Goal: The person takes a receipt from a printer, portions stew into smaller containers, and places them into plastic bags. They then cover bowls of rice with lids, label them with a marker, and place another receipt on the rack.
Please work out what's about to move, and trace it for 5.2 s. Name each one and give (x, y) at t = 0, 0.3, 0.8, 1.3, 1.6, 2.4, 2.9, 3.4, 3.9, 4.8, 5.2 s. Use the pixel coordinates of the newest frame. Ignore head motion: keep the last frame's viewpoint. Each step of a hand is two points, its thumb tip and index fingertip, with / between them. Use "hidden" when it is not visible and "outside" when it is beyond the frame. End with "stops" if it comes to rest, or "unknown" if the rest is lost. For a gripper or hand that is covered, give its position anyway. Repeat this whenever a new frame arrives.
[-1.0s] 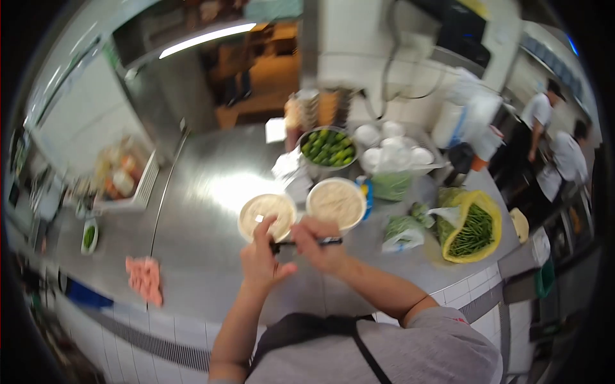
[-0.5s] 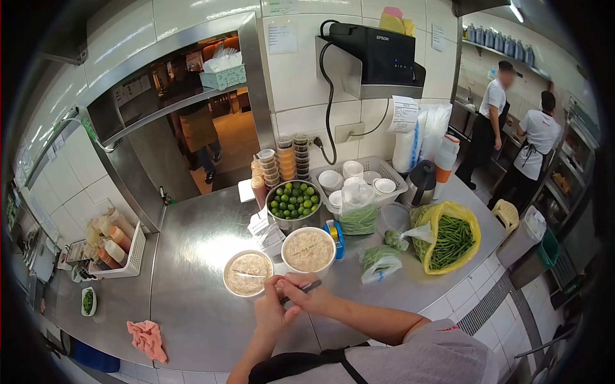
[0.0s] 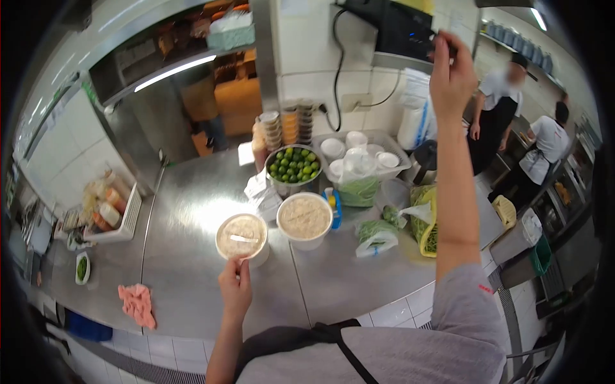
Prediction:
small white sauce cup: hidden hidden hidden hidden (329, 146) (120, 256) (130, 259) (135, 254) stops
short white paper receipt: hidden hidden hidden hidden (49, 118) (49, 120) (48, 121) (69, 98) (73, 95) stops
white paper receipt: hidden hidden hidden hidden (50, 122) (50, 122) (50, 122) (50, 122) (50, 122) (61, 109) (62, 107)
left hand: (250, 266)/(249, 261) (231, 299)/(230, 298) (144, 290)/(139, 287) (183, 298)/(172, 293) (183, 299)/(171, 296) (102, 292)/(101, 284) (60, 130)/(53, 119) (81, 108)/(70, 100) (70, 107)/(59, 103) (75, 109)/(65, 103) (75, 103)/(66, 98)
right hand: (438, 44)/(439, 37) (379, 40)/(380, 36) (377, 117)/(375, 113) (331, 155)/(333, 154) (333, 153)/(335, 152) (134, 260)/(132, 257) (142, 272)/(139, 267) stops

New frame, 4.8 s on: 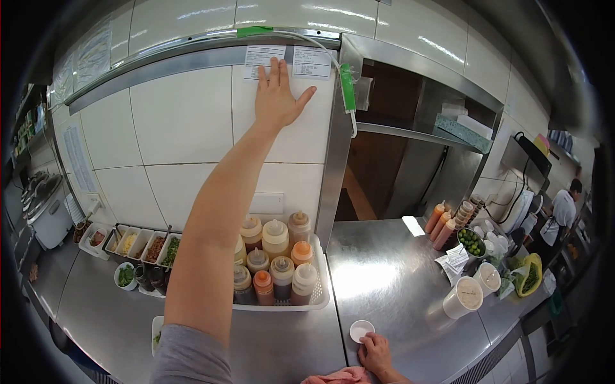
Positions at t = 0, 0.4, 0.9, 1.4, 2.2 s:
small white sauce cup: (362, 331) (362, 331) (282, 341) (254, 348) (254, 348)
large squeeze bottle of dark sauce and oil: (275, 239) (275, 239) (275, 239) (232, 252) (239, 213)
left hand: (313, 90)/(280, 61) (330, 83)/(289, 54) (276, 325)/(277, 316) (228, 263)/(222, 250) (250, 219)/(222, 182)
right hand: (363, 348)/(363, 340) (363, 347)/(363, 341) (297, 354)/(291, 349) (289, 330)/(286, 327) (281, 293)/(301, 255)

